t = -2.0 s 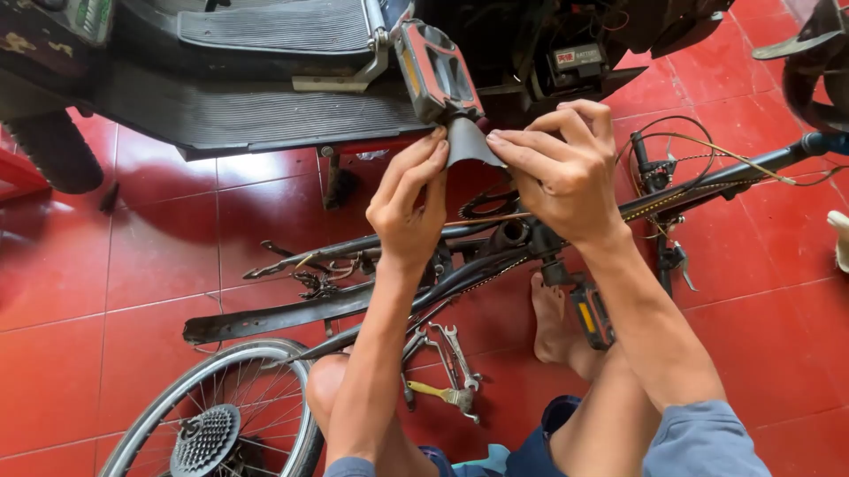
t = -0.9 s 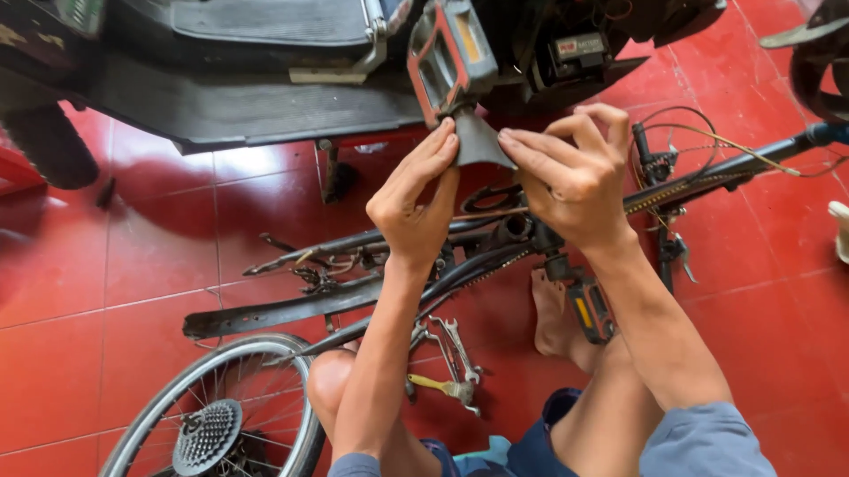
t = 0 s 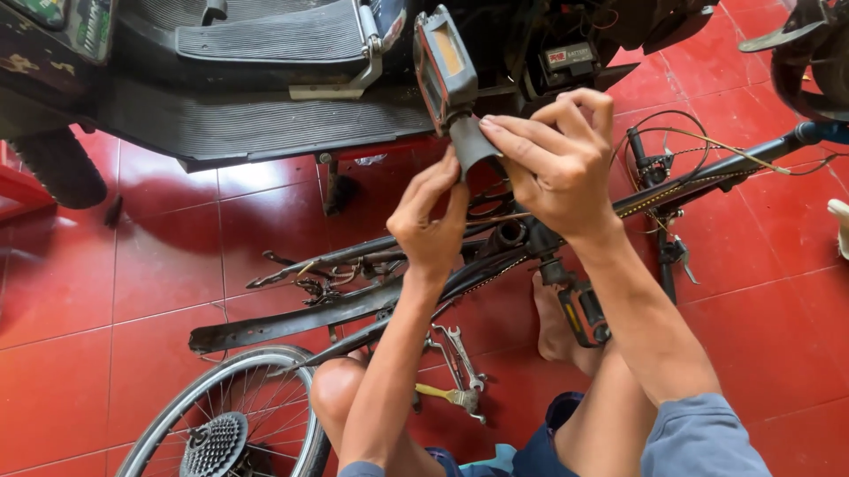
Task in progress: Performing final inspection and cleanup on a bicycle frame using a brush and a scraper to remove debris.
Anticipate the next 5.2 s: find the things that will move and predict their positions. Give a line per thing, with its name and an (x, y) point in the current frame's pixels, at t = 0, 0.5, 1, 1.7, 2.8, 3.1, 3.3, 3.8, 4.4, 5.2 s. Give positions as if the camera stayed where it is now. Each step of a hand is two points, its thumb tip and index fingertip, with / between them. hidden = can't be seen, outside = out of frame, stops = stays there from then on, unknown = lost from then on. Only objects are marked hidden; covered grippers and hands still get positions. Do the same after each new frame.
gray sandpaper strip: (474, 146) (473, 142) (655, 137) (667, 83) hidden hidden (514, 177) (572, 124) (599, 93) (617, 76)
yellow-handled brush: (448, 395) (448, 395) (448, 395) (448, 395) (430, 381) (422, 342) (416, 359) (450, 208) (396, 176) (485, 158)
bicycle crank with red and gray pedal: (446, 64) (446, 60) (467, 75) stops
left hand: (462, 170)/(458, 159) (466, 167)/(463, 153) (418, 162)/(388, 134) (433, 127)/(423, 131) (458, 385)/(446, 382) (438, 333)/(415, 346) (434, 361)/(427, 362) (475, 182)/(464, 172) (412, 159)/(400, 153) (500, 139)/(490, 130)
right hand: (493, 130)/(476, 125) (494, 123)/(477, 121) (625, 138)/(629, 133) (628, 140)/(636, 134) (529, 204)/(525, 200) (517, 194)/(516, 194) (532, 167)/(532, 170) (573, 142)/(574, 136) (576, 130)/(572, 139) (585, 125)/(581, 133)

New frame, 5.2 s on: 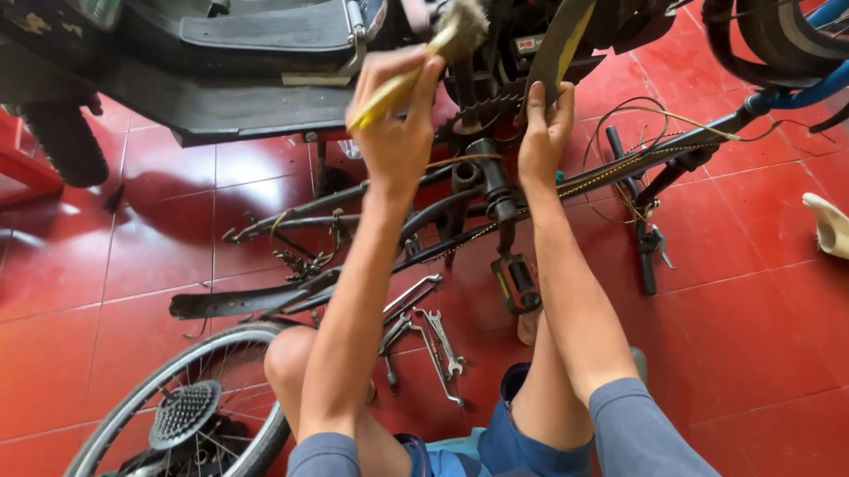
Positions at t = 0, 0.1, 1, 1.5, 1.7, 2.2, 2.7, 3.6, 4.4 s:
gray sandpaper strip: (561, 42) (564, 37) (553, 62) (406, 132) (405, 123) (454, 88) (483, 34) (458, 9) (486, 46)
yellow-handled brush: (418, 69) (401, 102) (442, 350) (437, 339) stops
left hand: (440, 66)/(428, 53) (420, 92)/(414, 88) (445, 339)/(421, 351) (445, 146)/(438, 131) (415, 129)/(412, 118) (389, 123)/(422, 119) (417, 74)/(435, 64) (424, 33)/(435, 18) (447, 54)/(451, 73)
right hand: (537, 88)/(536, 96) (540, 85)/(537, 94) (526, 97)/(525, 94) (449, 193)/(457, 175) (476, 124)/(482, 115) (529, 56)/(541, 50) (536, 40)/(552, 11) (475, 4)/outside (486, 19)/(506, 4)

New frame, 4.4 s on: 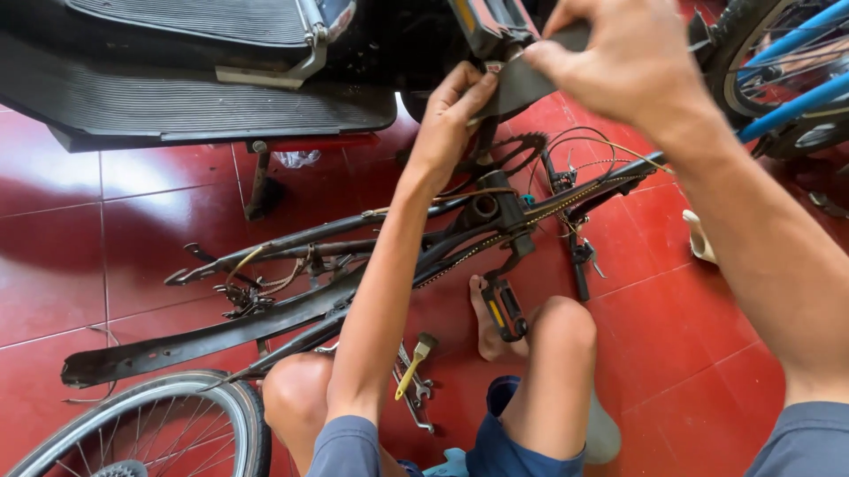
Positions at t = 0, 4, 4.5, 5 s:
gray sandpaper strip: (531, 77) (555, 62) (546, 64) (538, 70)
left hand: (488, 81)/(487, 99) (504, 82)/(496, 112) (486, 82)/(501, 94) (473, 74)/(470, 98)

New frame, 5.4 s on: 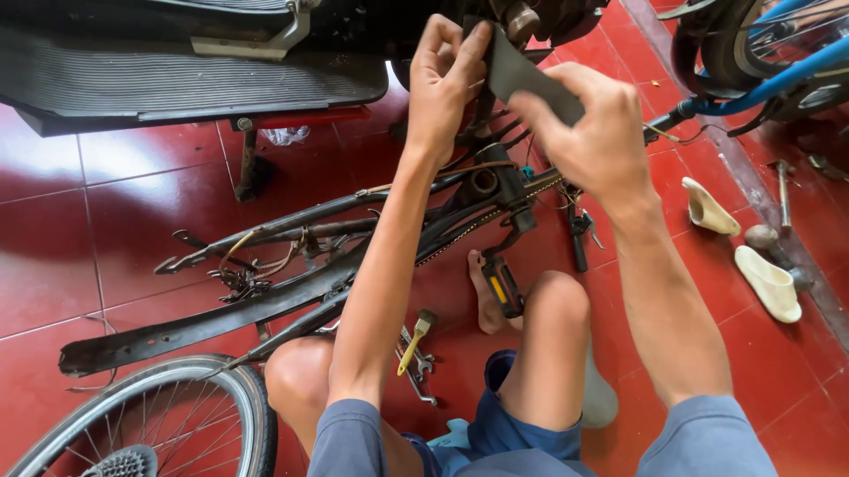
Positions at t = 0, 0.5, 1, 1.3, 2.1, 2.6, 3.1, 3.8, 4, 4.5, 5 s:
gray sandpaper strip: (528, 80) (512, 58) (533, 64) (531, 74) (529, 67) (547, 61) (540, 63) (556, 94) (542, 81) (535, 84) (547, 85)
left hand: (480, 38)/(459, 59) (492, 32)/(498, 25) (494, 26)/(501, 25) (504, 37)/(508, 37) (498, 29)/(513, 18) (515, 28)/(529, 34) (513, 26)/(525, 35) (535, 42)/(536, 57) (515, 30)/(515, 73) (506, 34)/(516, 61) (514, 35)/(521, 65)
right hand: (524, 102)/(530, 85) (535, 83)/(533, 97) (544, 80)/(538, 87) (549, 100)/(543, 101) (561, 84)/(547, 90) (580, 86)/(567, 96) (572, 95)/(564, 105) (571, 127)/(565, 131) (567, 102)/(561, 110) (561, 106)/(555, 116) (574, 112)/(563, 120)

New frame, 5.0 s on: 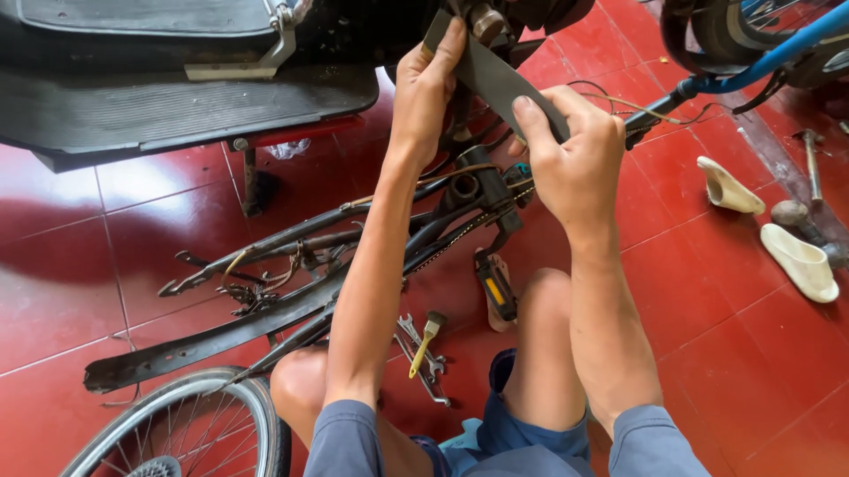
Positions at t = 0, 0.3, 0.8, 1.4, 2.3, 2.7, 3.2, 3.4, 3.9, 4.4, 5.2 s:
gray sandpaper strip: (497, 82) (514, 80) (514, 73) (502, 69) (660, 158) (589, 211) (582, 219) (573, 224) (579, 226) (581, 227) (546, 154)
bicycle crank with red and gray pedal: (486, 20) (486, 20) (486, 20) (486, 20) (474, 20) (478, 16) (473, 17) (457, 15) (457, 12) (442, 4) (475, 4)
left hand: (458, 36)/(474, 63) (470, 32)/(480, 73) (464, 27)/(483, 54) (454, 23)/(472, 62) (448, 28)/(442, 63) (458, 43)/(486, 44) (482, 66)/(497, 35) (488, 30)/(498, 58) (467, 19)/(486, 64) (485, 72)/(475, 64) (497, 121)/(501, 94)
right hand: (524, 107)/(517, 116) (541, 104)/(534, 114) (539, 94)/(529, 102) (534, 89)/(526, 98) (676, 205)/(668, 207) (605, 243)/(595, 243) (597, 250)/(584, 255) (590, 251)/(578, 258) (595, 253)/(582, 257) (596, 254)/(582, 258) (572, 173)/(567, 177)

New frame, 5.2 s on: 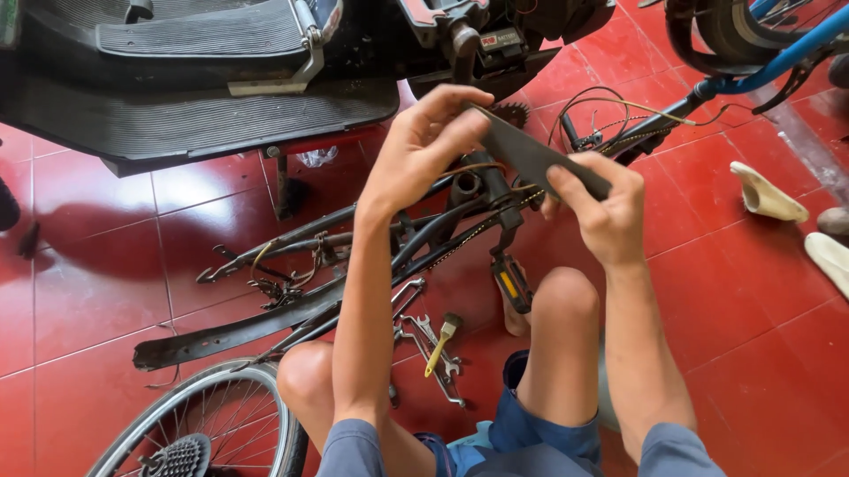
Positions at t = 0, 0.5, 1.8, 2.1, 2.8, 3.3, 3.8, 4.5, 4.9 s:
gray sandpaper strip: (531, 155) (526, 136) (342, 349) (403, 341) (375, 316) (405, 322) (400, 323) (414, 324) (414, 323)
yellow-handled brush: (442, 343) (442, 343) (421, 318) (435, 309) (474, 305) (453, 296) (448, 303) (465, 296) (449, 298)
left hand: (479, 123)/(486, 98) (472, 154)/(458, 149) (347, 346)/(380, 328) (366, 345)/(392, 311) (406, 352)/(369, 304) (381, 331)/(391, 298) (357, 331)/(391, 295) (381, 317)/(406, 296) (385, 317)/(417, 314)
right hand: (559, 174)/(554, 178) (537, 160)/(554, 127) (410, 324)/(417, 292) (425, 336)/(425, 318) (464, 299)/(460, 297) (406, 305)/(404, 289) (413, 318)/(409, 317) (425, 301)/(423, 292) (417, 311)/(414, 307)

